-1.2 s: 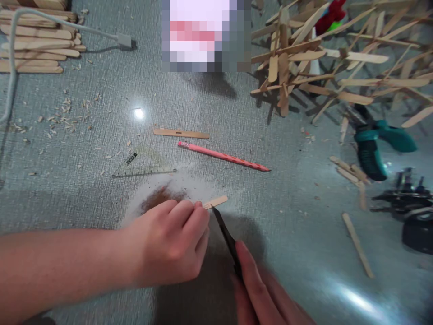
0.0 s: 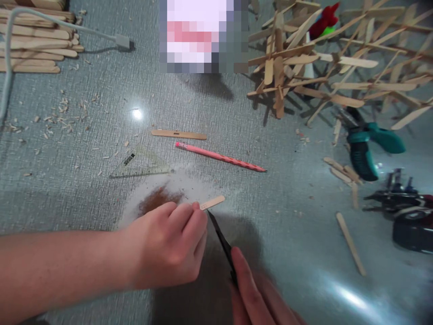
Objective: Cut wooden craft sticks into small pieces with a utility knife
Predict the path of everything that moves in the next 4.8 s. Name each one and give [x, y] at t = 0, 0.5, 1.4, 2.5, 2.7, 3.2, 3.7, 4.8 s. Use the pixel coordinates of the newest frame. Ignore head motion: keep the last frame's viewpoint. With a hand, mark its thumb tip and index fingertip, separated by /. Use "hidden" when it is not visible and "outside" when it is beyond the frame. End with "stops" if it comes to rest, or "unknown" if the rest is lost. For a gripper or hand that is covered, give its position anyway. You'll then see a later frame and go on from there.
yellow and black utility knife: hidden hidden [243, 272] [233, 277] [231, 263] [226, 255] [226, 255] [221, 238]
left hand: [199, 227]/[191, 233] [199, 229]/[194, 225] [199, 224]/[185, 237] [195, 225]/[189, 233] [194, 227]/[195, 221] [195, 225]/[191, 234] [195, 220]/[193, 223] [196, 218]/[195, 223]

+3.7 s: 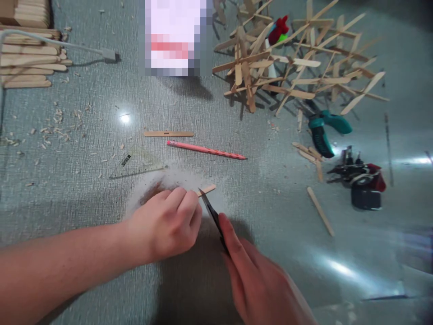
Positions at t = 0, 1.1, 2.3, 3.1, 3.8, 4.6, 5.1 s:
yellow and black utility knife: [221, 234] [215, 220] [213, 215] [217, 227] [212, 226] [213, 225] [215, 221]
left hand: [192, 207]/[190, 211] [192, 205]/[192, 210] [193, 197]/[187, 211] [194, 203]/[196, 203] [199, 218]/[200, 208] [199, 214]/[198, 212] [193, 208]/[198, 199]
right hand: [229, 254]/[223, 216] [233, 257]/[219, 212] [228, 241]/[213, 202] [229, 246]/[217, 207] [221, 250]/[219, 215] [224, 254]/[220, 220] [221, 249]/[220, 214]

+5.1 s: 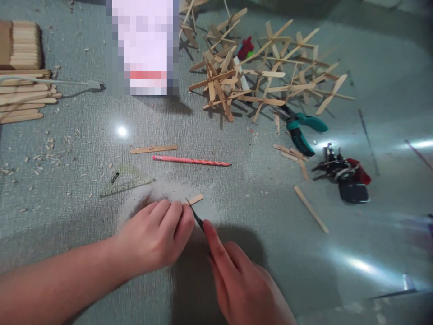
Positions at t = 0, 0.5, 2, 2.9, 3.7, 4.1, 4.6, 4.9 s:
yellow and black utility knife: [205, 231] [207, 246] [205, 233] [208, 238] [218, 241] [234, 198] [248, 192] [249, 194]
wooden craft stick with pencil marks: [191, 201] [187, 204] [186, 207] [186, 207] [185, 210] [202, 225] [203, 221] [202, 220]
left hand: [181, 220]/[187, 210] [166, 215]/[167, 221] [168, 221]/[167, 228] [167, 223]/[167, 227] [179, 221]/[167, 224] [191, 231]/[171, 246] [193, 228]/[196, 227] [192, 224]/[194, 222]
right hand: [214, 259]/[207, 224] [211, 265]/[212, 225] [217, 258]/[196, 223] [222, 263]/[203, 229] [226, 257]/[221, 219] [221, 220]/[229, 180] [218, 217]/[220, 210] [212, 220]/[219, 210]

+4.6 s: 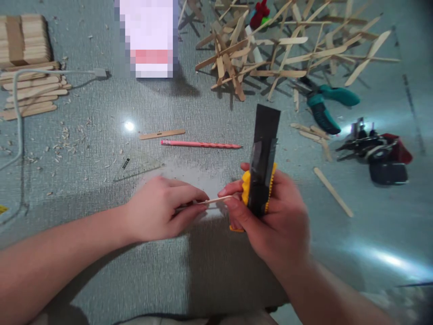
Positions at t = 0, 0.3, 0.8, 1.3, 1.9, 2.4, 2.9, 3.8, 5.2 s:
yellow and black utility knife: [260, 169] [261, 171] [266, 172] [261, 172] [247, 203] [229, 227] [226, 223] [224, 218] [231, 218]
wooden craft stick with pencil marks: [213, 200] [212, 200] [211, 195] [211, 195] [201, 191] [202, 190] [202, 186] stops
left hand: [203, 207]/[206, 207] [202, 203]/[204, 202] [177, 183]/[180, 188] [171, 195]/[168, 194] [194, 208]/[193, 207] [194, 207]/[196, 202] [193, 201]/[195, 194] [198, 194]/[193, 203] [194, 192]/[189, 199]
right hand: [228, 195]/[230, 189] [222, 200]/[229, 190] [228, 192]/[241, 176] [228, 192]/[239, 173] [248, 218]/[252, 184] [237, 245]/[229, 212] [233, 244]/[218, 213] [235, 239]/[212, 217] [238, 235]/[220, 211]

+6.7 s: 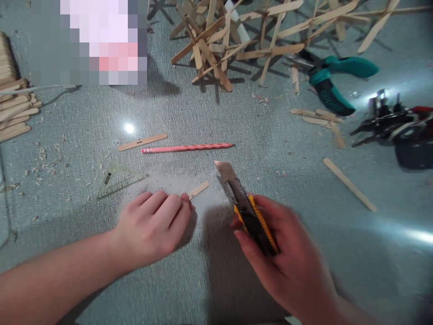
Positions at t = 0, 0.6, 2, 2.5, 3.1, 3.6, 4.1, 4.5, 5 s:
yellow and black utility knife: [248, 211] [246, 214] [253, 214] [249, 219] [227, 224] [223, 222] [222, 225] [221, 224] [218, 220]
wooden craft stick with pencil marks: [192, 194] [192, 191] [185, 198] [190, 193] [187, 186] stops
left hand: [185, 205]/[183, 205] [180, 194]/[185, 195] [99, 228]/[119, 215] [175, 213]/[183, 200] [179, 206]/[183, 193] [181, 205]/[183, 203] [179, 204]/[182, 208] [180, 203]/[181, 210] [182, 198]/[179, 211]
right hand: [239, 232]/[243, 201] [237, 232]/[241, 203] [243, 232]/[247, 205] [241, 238]/[245, 209] [232, 237]/[221, 206] [229, 237]/[220, 206] [228, 236]/[220, 206] [228, 237]/[220, 208] [228, 239]/[216, 210]

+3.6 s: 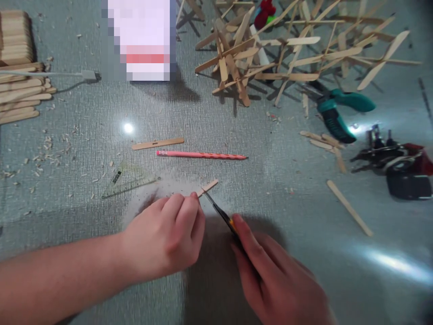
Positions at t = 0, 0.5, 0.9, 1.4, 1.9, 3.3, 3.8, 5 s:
yellow and black utility knife: [236, 235] [235, 237] [234, 237] [230, 232] [230, 228] [276, 212] [258, 215] [238, 221]
wooden craft stick with pencil marks: [202, 192] [202, 192] [201, 192] [202, 190] [203, 190] [229, 244] [227, 242] [223, 242]
left hand: [194, 212]/[195, 210] [192, 211]/[192, 216] [193, 210]/[191, 217] [196, 205]/[190, 218] [193, 208]/[189, 222] [204, 247]/[202, 261] [215, 239]/[216, 239] [214, 251]/[214, 251]
right hand: [238, 251]/[237, 218] [238, 250]/[238, 218] [238, 251]/[237, 220] [238, 253]/[232, 221] [239, 251]/[233, 216] [266, 235]/[254, 210] [243, 239]/[244, 222] [224, 240]/[226, 222]

